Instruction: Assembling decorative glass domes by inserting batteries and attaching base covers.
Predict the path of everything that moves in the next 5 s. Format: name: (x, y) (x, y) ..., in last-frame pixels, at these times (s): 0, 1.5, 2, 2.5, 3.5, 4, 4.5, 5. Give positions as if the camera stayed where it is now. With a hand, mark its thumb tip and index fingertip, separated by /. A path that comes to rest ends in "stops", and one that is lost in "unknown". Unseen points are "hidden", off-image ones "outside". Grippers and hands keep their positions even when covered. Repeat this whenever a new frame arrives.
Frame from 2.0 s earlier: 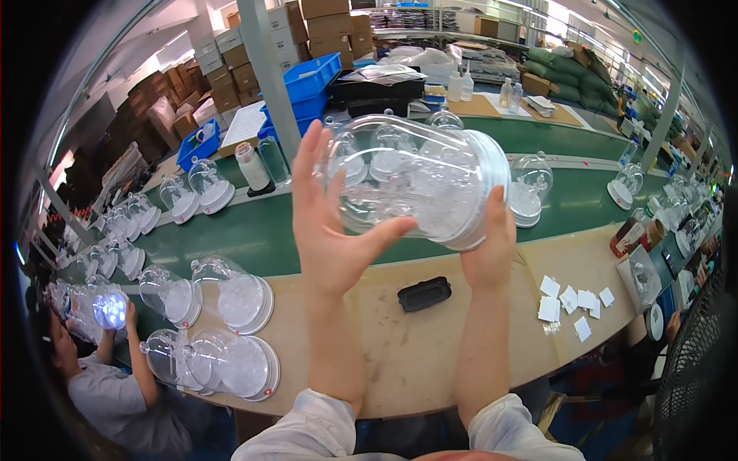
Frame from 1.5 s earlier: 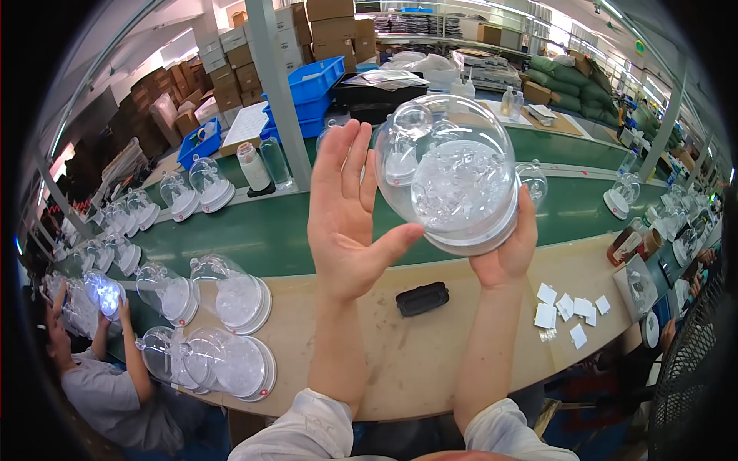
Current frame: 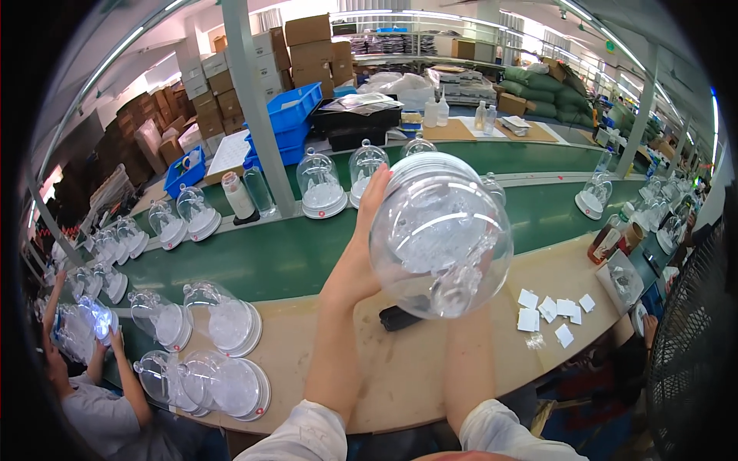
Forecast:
clear dome with white base: (441, 234) (450, 195) (422, 178) (371, 191) (328, 230) stops
clear dome with white base: (494, 190) (494, 190) (494, 190) (494, 190) (494, 190) (450, 216) (396, 193) (351, 182)
left hand: (426, 267)/(394, 174) (435, 270)/(396, 172) (428, 263)/(387, 183) (386, 227)/(326, 170) (415, 226)/(387, 198) (449, 217)/(407, 180) (331, 188)/(368, 174) (312, 187)/(347, 161)
right hand: (503, 218)/(477, 193) (500, 205)/(464, 181) (484, 200)/(449, 180) (471, 200)/(441, 194) (595, 240)/(590, 222) (600, 250)/(592, 239) (523, 319)/(537, 305) (544, 294)/(549, 287)

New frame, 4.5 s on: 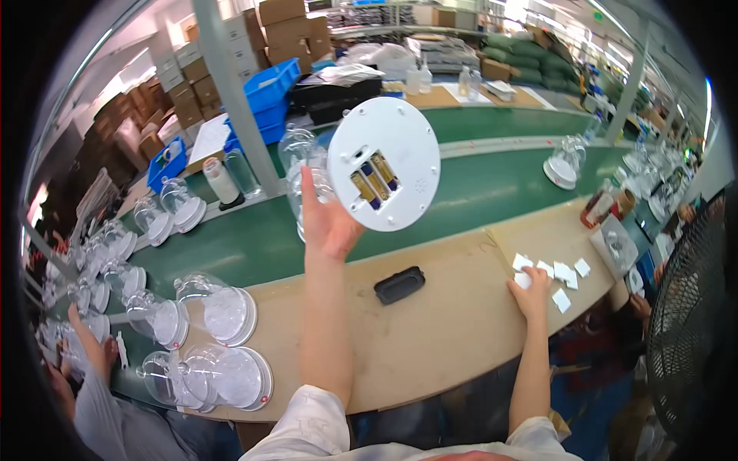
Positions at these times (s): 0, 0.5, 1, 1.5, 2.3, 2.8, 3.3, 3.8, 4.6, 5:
clear dome with white base: (372, 165) (266, 177) (308, 183) (326, 174) (355, 159) (345, 163) (346, 163) (339, 165) (349, 178) (352, 176)
white square battery cover: (522, 280) (528, 278) (454, 234) (448, 173) (456, 186) (431, 184) (419, 186) (395, 191) (403, 201) (404, 197)
left hand: (305, 166)/(342, 148) (284, 168)/(319, 136) (279, 171)/(351, 147) unknown
right hand: (513, 284)/(526, 269) (532, 258)/(537, 250) (502, 214)/(505, 198) (486, 208)/(483, 159) (473, 195)/(467, 180) (439, 197)/(436, 175) (407, 214)/(425, 166) (406, 231)/(418, 176) (399, 240)/(415, 206) (400, 232)/(415, 203)

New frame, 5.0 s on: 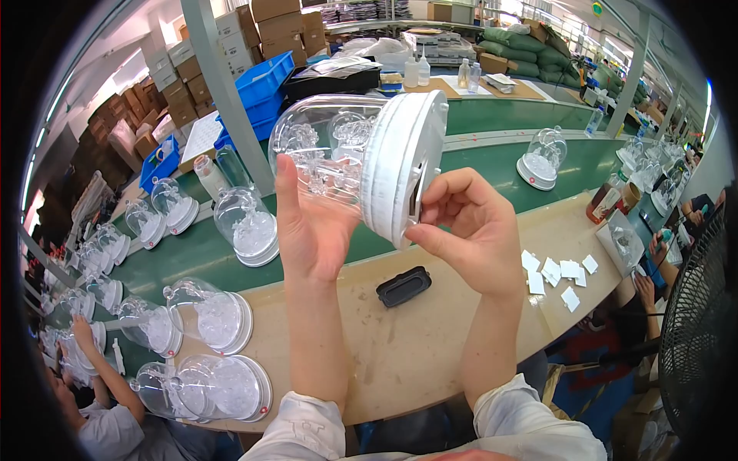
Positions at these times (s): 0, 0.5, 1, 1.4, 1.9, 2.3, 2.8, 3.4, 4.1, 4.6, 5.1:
clear dome with white base: (361, 164) (344, 156) (363, 161) (363, 157) (357, 144) (336, 147) (350, 155) (384, 156) (446, 191) (439, 181) (436, 179)
white square battery cover: (419, 192) (419, 186) hidden hidden hidden (381, 163) hidden hidden hidden hidden hidden
left hand: (277, 158)/(322, 136) (274, 160)/(310, 138) (288, 167)/(302, 141) (300, 171)/(293, 143) (292, 180)/(284, 154) (248, 169)/(296, 139) (301, 178)/(268, 147) (434, 228)/(292, 125) (473, 255)/(390, 131) (465, 258)/(338, 174) (466, 247)/(366, 138)
right hand: (411, 232)/(429, 199) (415, 222)/(426, 204) (432, 232)/(447, 209) (425, 255)/(442, 198) (389, 249)/(422, 170) (417, 244)/(415, 197) (462, 184)/(452, 135) (462, 164)/(471, 138) (467, 234)/(491, 173) (540, 346)/(493, 274) (622, 298)/(562, 246)

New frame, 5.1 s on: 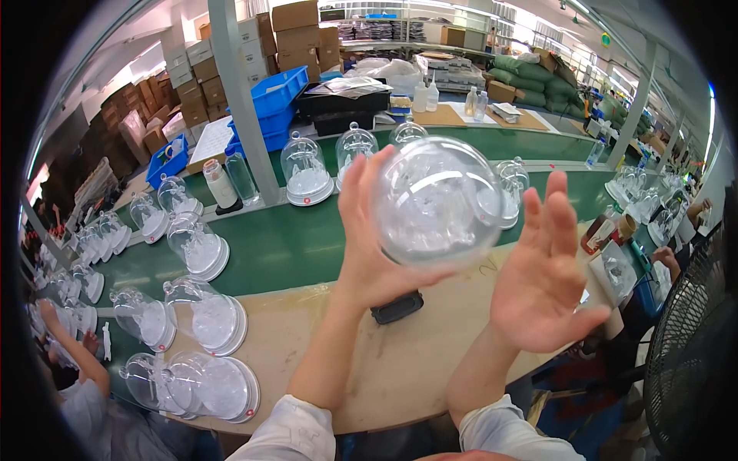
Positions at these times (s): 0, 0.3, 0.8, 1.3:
clear dome with white base: (434, 204) (376, 200) (327, 208) (327, 217)
left hand: (457, 269)/(372, 162) (392, 221)/(337, 163) (343, 208)/(294, 197) (319, 196)/(279, 203)
right hand: (603, 320)/(544, 270) (624, 281)/(606, 246) (534, 324)/(547, 314) (511, 316)/(530, 307)

